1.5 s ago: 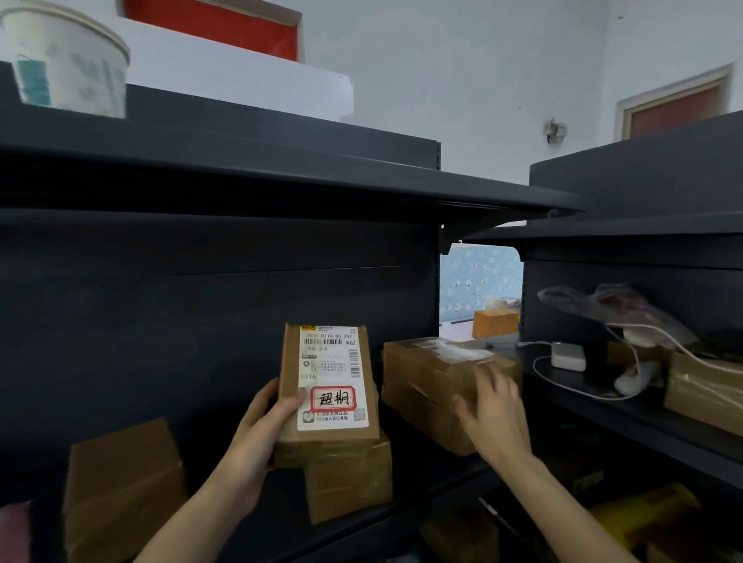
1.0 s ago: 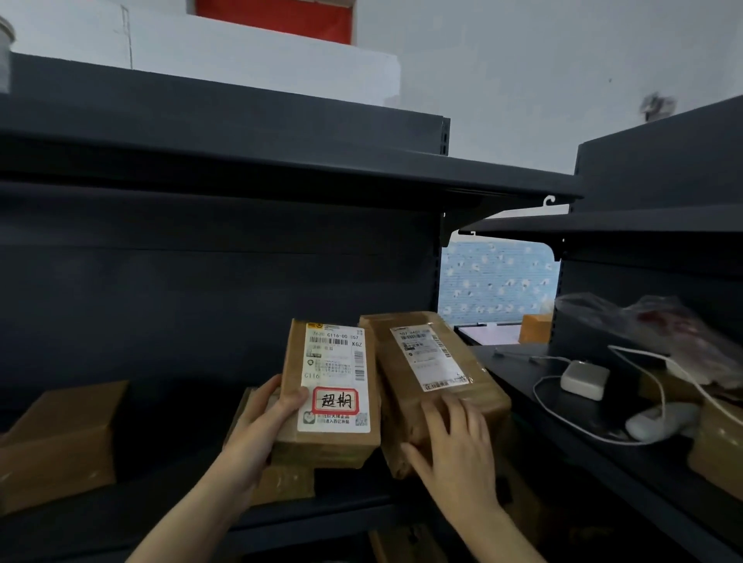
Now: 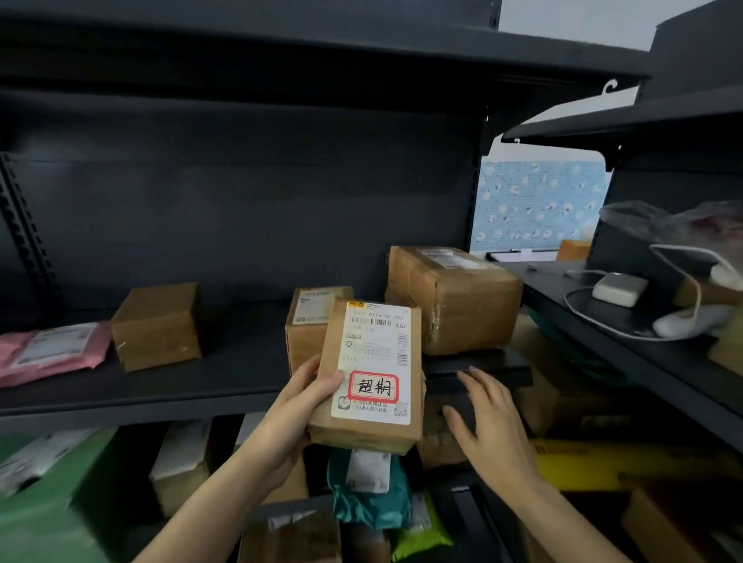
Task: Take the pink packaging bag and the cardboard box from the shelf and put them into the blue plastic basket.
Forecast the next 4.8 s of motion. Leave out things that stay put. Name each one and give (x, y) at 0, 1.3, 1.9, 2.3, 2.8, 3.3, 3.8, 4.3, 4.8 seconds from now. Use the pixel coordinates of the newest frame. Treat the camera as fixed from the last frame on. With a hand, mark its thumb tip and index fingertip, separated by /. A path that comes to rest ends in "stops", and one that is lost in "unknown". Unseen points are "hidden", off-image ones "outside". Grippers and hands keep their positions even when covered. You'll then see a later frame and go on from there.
wide cardboard box with red-bordered sticker: (369, 374) (362, 471) (372, 468) (368, 476) (374, 470) (363, 472) (379, 471) (338, 492) outside
narrow cardboard box with red-bordered sticker: (441, 432) (439, 425) (443, 443) (443, 437) (441, 449) (434, 449) (449, 465) (417, 473) (227, 519)
left hand: (344, 377)/(340, 353) (350, 472)/(334, 467) (359, 466)/(340, 464) (354, 474)/(338, 471) (364, 470)/(342, 466) (348, 472)/(328, 471) (361, 471)/(349, 464) (316, 521)/(305, 491) outside
right hand: (446, 408)/(457, 372) (420, 445)/(441, 414) (456, 445)/(471, 427) (427, 455)/(450, 423) (460, 454)/(472, 437) (435, 459)/(452, 440) (469, 483)/(465, 468) (441, 501)/(434, 477) (243, 547)/(249, 503)

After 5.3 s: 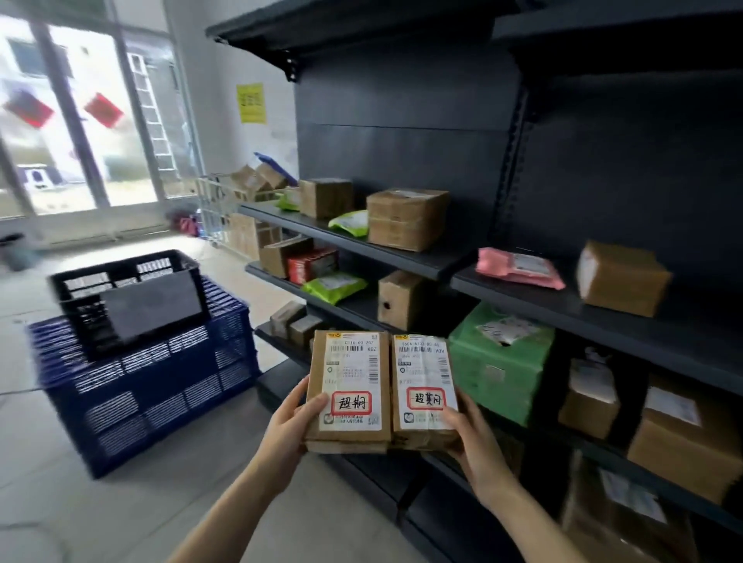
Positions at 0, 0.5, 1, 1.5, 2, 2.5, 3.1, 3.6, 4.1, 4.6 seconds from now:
wide cardboard box with red-bordered sticker: (349, 389) (192, 369) (156, 301) (114, 283) (87, 264) (87, 248) (82, 266) (92, 298) (99, 305) (97, 301)
narrow cardboard box with red-bordered sticker: (424, 390) (263, 353) (210, 288) (161, 268) (129, 254) (123, 240) (115, 262) (121, 292) (127, 300) (125, 297)
left hand: (329, 398)/(327, 372) (178, 384)/(179, 364) (150, 313)/(146, 310) (103, 295)/(100, 288) (76, 273)/(75, 272) (78, 255)/(73, 255) (76, 273)/(71, 276) (84, 304)/(82, 309) (96, 312)/(87, 316) (97, 307)/(80, 309)
right hand: (433, 407)/(438, 384) (276, 368)/(285, 348) (220, 296)/(226, 289) (172, 275)/(176, 270) (135, 259)/(143, 253) (133, 244)/(134, 239) (125, 263)/(127, 263) (127, 290)/(133, 291) (130, 299)/(139, 297) (129, 297)/(137, 294)

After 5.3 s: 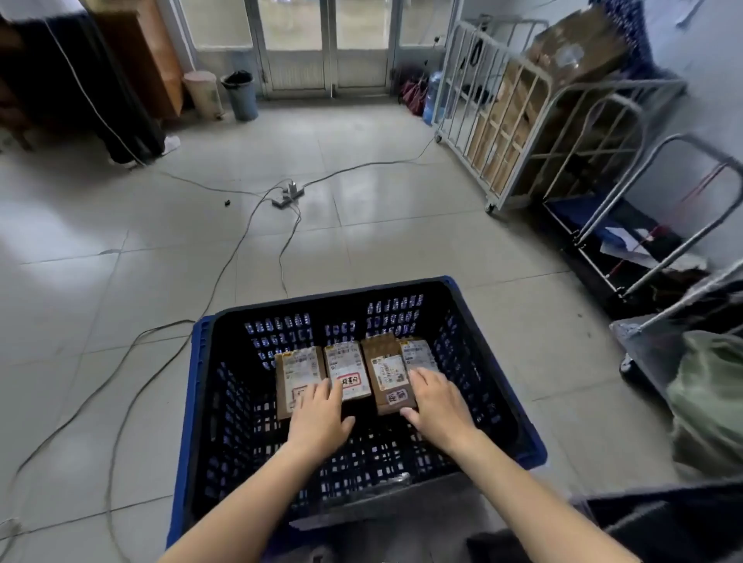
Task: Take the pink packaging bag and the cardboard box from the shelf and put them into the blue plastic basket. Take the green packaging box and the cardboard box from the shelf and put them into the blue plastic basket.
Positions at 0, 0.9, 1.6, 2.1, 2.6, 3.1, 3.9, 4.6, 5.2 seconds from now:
left hand: (355, 409)/(339, 372) (531, 538)/(540, 470) outside unknown
right hand: (398, 402)/(407, 360) outside unknown

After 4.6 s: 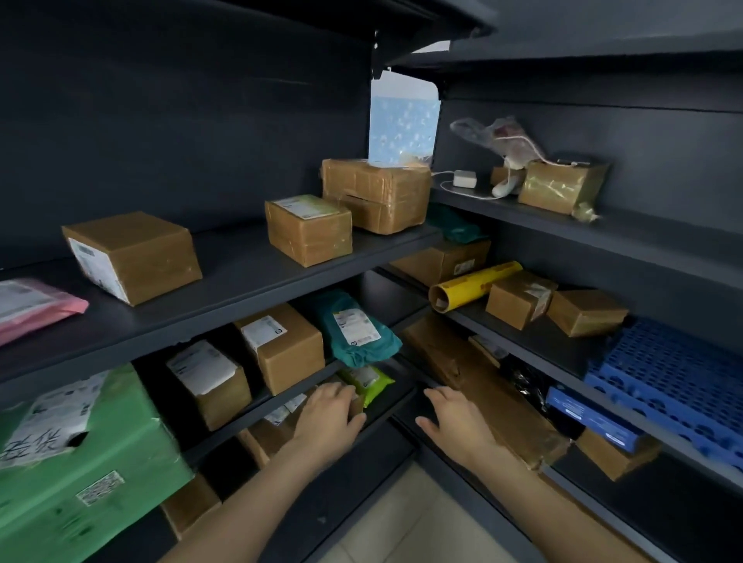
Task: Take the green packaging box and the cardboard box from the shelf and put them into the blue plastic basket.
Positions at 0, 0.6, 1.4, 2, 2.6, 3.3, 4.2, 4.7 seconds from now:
teal mailer bag: (354, 330) (355, 327) (374, 326) stops
cardboard box with small white label: (280, 346) (289, 347) (325, 339) (295, 353) (302, 353) (297, 339) (308, 351) (311, 338)
small narrow cardboard box with long white label: (209, 381) (209, 381) (209, 381) (211, 382) (225, 379) (253, 375) (260, 372) (259, 361)
left hand: (363, 407)/(354, 381) (289, 361)/(269, 337) (332, 349)/(312, 324) (247, 361)/(204, 356) (255, 370)/(214, 362) (290, 381)/(245, 365) (293, 368)/(245, 369) (282, 357)/(248, 349)
right hand: (417, 412)/(423, 381) (373, 344)/(378, 329) (389, 321)/(384, 317) (324, 345)/(326, 329) (330, 348)/(310, 333) (278, 362)/(300, 328) (329, 333)/(326, 338) (320, 337)/(311, 311)

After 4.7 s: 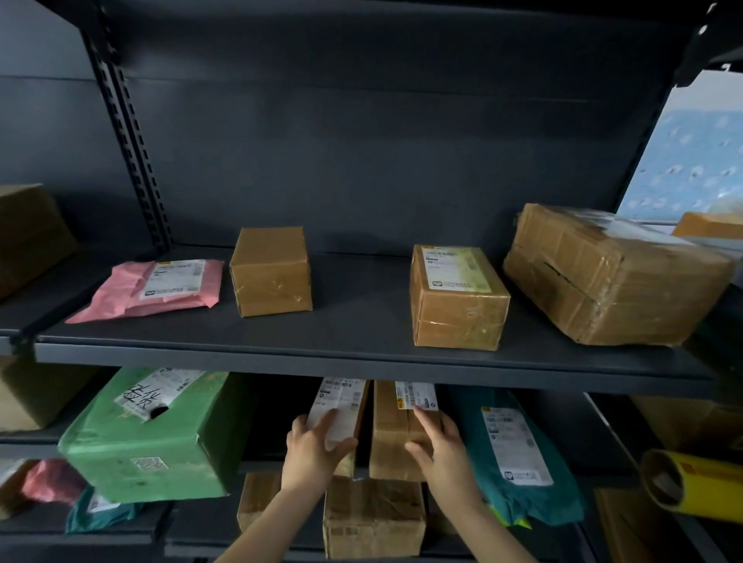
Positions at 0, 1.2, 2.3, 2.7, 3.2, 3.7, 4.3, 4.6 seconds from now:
green packaging box: (154, 432) (154, 432) (167, 428) (206, 440) (231, 423) (239, 416) stops
left hand: (353, 433)/(331, 400) (252, 522)/(213, 462) (75, 470)/(83, 421) (97, 490)/(121, 457) (139, 433)/(162, 405) (24, 458)/(28, 409) outside outside
right hand: (406, 438)/(413, 397) (313, 502)/(324, 444) (170, 457)/(198, 402) (201, 485)/(233, 440) (234, 433)/(253, 399) (81, 504)/(100, 452) outside outside

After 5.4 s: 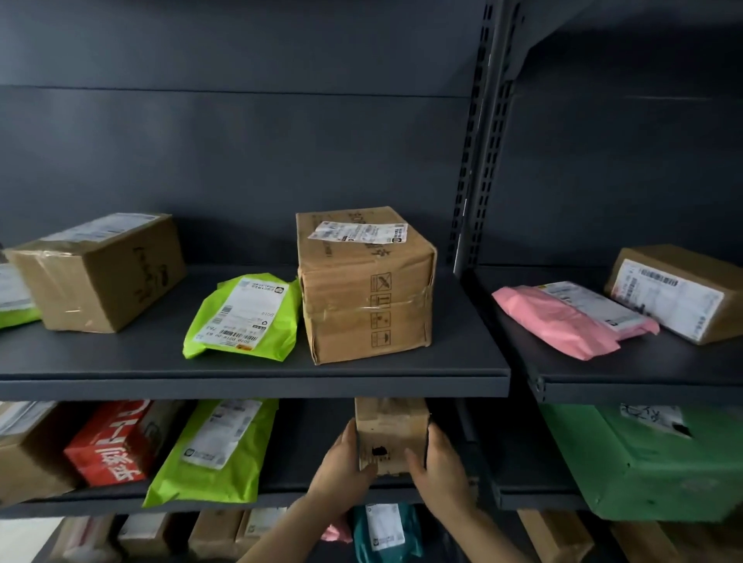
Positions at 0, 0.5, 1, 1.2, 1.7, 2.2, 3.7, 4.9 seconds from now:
cardboard box with a hole in its end: (391, 433) (352, 464) (339, 462) (342, 468) (352, 473) (351, 470) (400, 459) (362, 489)
left hand: (372, 465)/(361, 419) (331, 542)/(326, 496) (268, 528)/(266, 470) (268, 517)/(264, 462) (303, 513)/(308, 476) (319, 499)/(317, 472) (337, 440)/(325, 429) (324, 522)/(318, 499)
right hand: (406, 448)/(421, 419) (358, 514)/(386, 481) (296, 474)/(358, 423) (335, 471)/(389, 434) (375, 509)/(396, 476) (378, 484)/(395, 453) (454, 492)/(470, 451) (382, 535)/(394, 511)

